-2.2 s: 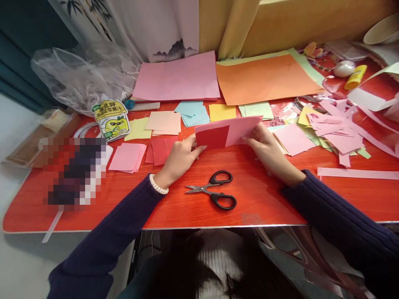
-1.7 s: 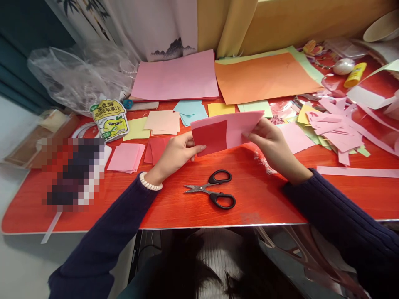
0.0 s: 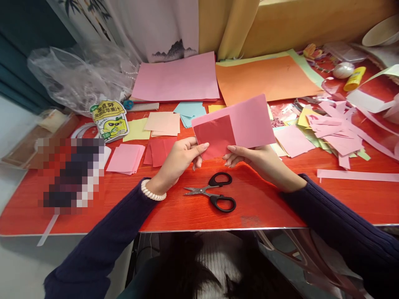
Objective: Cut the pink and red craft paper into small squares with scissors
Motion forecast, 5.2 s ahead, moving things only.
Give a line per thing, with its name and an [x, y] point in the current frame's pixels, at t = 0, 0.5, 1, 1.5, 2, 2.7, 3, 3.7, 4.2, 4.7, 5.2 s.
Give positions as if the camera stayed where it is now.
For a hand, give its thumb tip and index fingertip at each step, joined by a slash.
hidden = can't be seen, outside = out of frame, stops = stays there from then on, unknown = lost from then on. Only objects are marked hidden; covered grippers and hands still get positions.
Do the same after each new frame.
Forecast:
black-handled scissors: [213, 192] [213, 192] [213, 192] [213, 192] [213, 192] [213, 192] [213, 192] [225, 194] [230, 185] [237, 166] [236, 166]
red paper square stacked on pink paper: [221, 133] [219, 131] [218, 133] [218, 133] [218, 134] [216, 135] [204, 127] [183, 111] [181, 110] [190, 118] [202, 128]
left hand: [211, 144]/[208, 151] [221, 148]/[217, 160] [219, 148]/[216, 165] [219, 151]/[218, 167] [221, 152]/[218, 167] [223, 151]/[219, 160] [210, 140]/[206, 156] [193, 125]/[192, 144] [190, 123]/[191, 144] [198, 130]/[198, 151] [210, 142]/[208, 162]
right hand: [229, 147]/[227, 154] [227, 147]/[223, 155] [226, 149]/[221, 157] [225, 150]/[221, 157] [226, 151]/[221, 158] [226, 153]/[220, 161] [220, 167]/[219, 163] [234, 200]/[219, 183] [230, 200]/[216, 175] [227, 174]/[222, 170] [225, 171]/[219, 167]

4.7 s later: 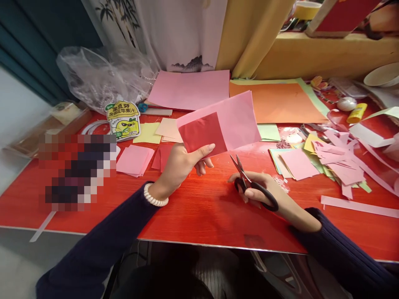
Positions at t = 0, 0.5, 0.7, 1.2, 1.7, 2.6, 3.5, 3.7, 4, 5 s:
black-handled scissors: [248, 184] [247, 183] [247, 182] [246, 181] [246, 181] [245, 179] [244, 178] [245, 176] stops
red paper square stacked on pink paper: [209, 132] [219, 142] [219, 142] [218, 142] [218, 142] [219, 145] [220, 148] [221, 151] stops
left hand: [216, 145]/[211, 164] [226, 157]/[220, 176] [226, 156]/[221, 176] [226, 157]/[221, 178] [227, 158]/[220, 177] [228, 159]/[216, 180] [228, 161]/[216, 183] [232, 165]/[218, 185] [231, 164]/[218, 185] [234, 166]/[216, 188]
right hand: [239, 190]/[231, 185] [237, 187]/[228, 181] [236, 186]/[229, 182] [236, 185]/[233, 185] [235, 185]/[237, 189] [236, 181]/[232, 184] [234, 180]/[235, 187] [236, 178]/[239, 181] [234, 179]/[242, 170] [236, 175]/[246, 171]

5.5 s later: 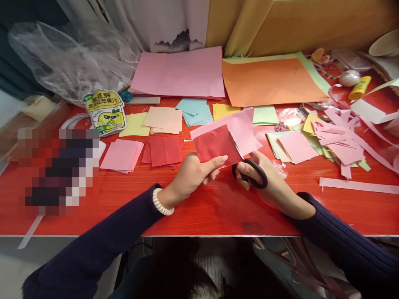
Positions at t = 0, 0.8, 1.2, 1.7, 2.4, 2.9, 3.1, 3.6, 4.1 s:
black-handled scissors: [245, 162] [245, 163] [246, 162] [246, 162] [247, 161] [247, 159] [247, 160] [249, 158] [256, 185]
red paper square stacked on pink paper: [216, 144] [217, 146] [218, 147] [218, 148] [221, 151] [222, 152] [222, 152] [220, 154] [217, 157]
rectangular pink paper offcuts: hidden hidden hidden hidden [253, 142] [253, 143] [253, 143] [226, 157] [226, 157]
left hand: [229, 156]/[211, 179] [231, 158]/[213, 179] [232, 159]/[213, 182] [232, 162]/[214, 183] [235, 164]/[215, 186] [236, 166]/[217, 188] [236, 165]/[215, 187] [233, 167]/[212, 180] [221, 179]/[200, 179]
right hand: [233, 163]/[243, 163] [231, 163]/[242, 162] [232, 161]/[245, 179] [233, 158]/[247, 185] [235, 157]/[249, 182] [232, 158]/[251, 178] [233, 157]/[252, 178] [240, 153]/[249, 172] [274, 172]/[225, 188]

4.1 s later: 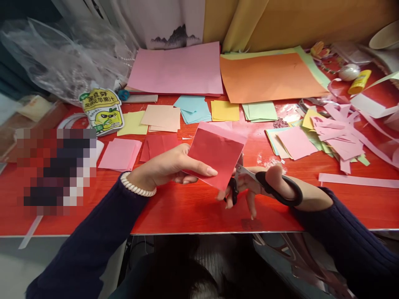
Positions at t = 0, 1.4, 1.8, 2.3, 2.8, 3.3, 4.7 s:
black-handled scissors: [254, 181] [270, 148] [244, 167] [242, 166] stops
red paper square stacked on pink paper: [215, 154] [209, 137] [200, 128] [204, 135] [203, 136] [203, 136] [208, 145]
narrow pink paper strip: hidden [229, 131] [222, 117] [226, 123] [224, 124] [223, 124] [227, 131]
left hand: [219, 176]/[199, 177] [221, 145]/[217, 160] [213, 139]/[213, 157] [218, 144]/[216, 162] [217, 142]/[214, 161] [216, 144]/[214, 162] [221, 153]/[214, 170]
right hand: [272, 168]/[224, 185] [253, 147]/[244, 138] [228, 175]/[223, 171] [226, 174]/[223, 170] [225, 172]/[230, 176] [223, 172]/[234, 179] [226, 167]/[226, 150]

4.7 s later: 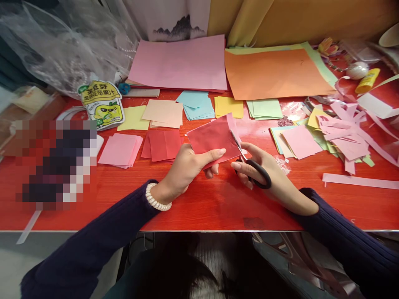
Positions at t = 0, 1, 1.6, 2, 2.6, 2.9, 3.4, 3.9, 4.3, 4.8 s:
black-handled scissors: [247, 162] [248, 160] [249, 159] [250, 158] [249, 158] [249, 158] [248, 157] [247, 158] [247, 158] [229, 169]
red paper square stacked on pink paper: [213, 141] [217, 146] [219, 149] [221, 149] [221, 151] [221, 151] [221, 150] [219, 149] [219, 150] [158, 109]
narrow pink paper strip: [233, 127] [236, 130] hidden hidden hidden hidden hidden hidden [225, 107] [225, 107]
left hand: [226, 150]/[218, 167] [231, 153]/[221, 171] [233, 157]/[224, 173] [234, 159]/[224, 175] [236, 161]/[226, 176] [235, 161]/[226, 177] [233, 161]/[227, 175] [232, 160]/[224, 177] [234, 160]/[221, 181] [174, 122]/[163, 135]
right hand: [230, 165]/[230, 147] [234, 162]/[233, 141] [236, 158]/[233, 139] [236, 157]/[234, 139] [237, 157]/[235, 136] [235, 159]/[235, 136] [235, 161]/[235, 135] [234, 161]/[235, 134] [235, 160]/[234, 135] [232, 181]/[223, 153]

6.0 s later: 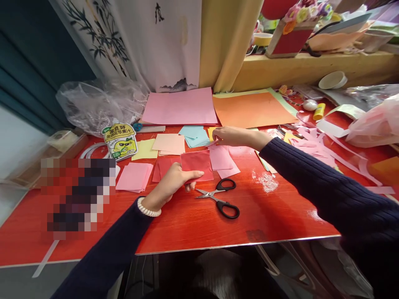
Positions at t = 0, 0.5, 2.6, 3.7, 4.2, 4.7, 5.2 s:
rectangular pink paper offcuts: [222, 159] [222, 159] [222, 159] [222, 153] [267, 147] [315, 141] hidden
right hand: [218, 141]/[215, 143] [217, 142]/[212, 143] [251, 154]/[247, 147] [222, 162]/[228, 161] unknown

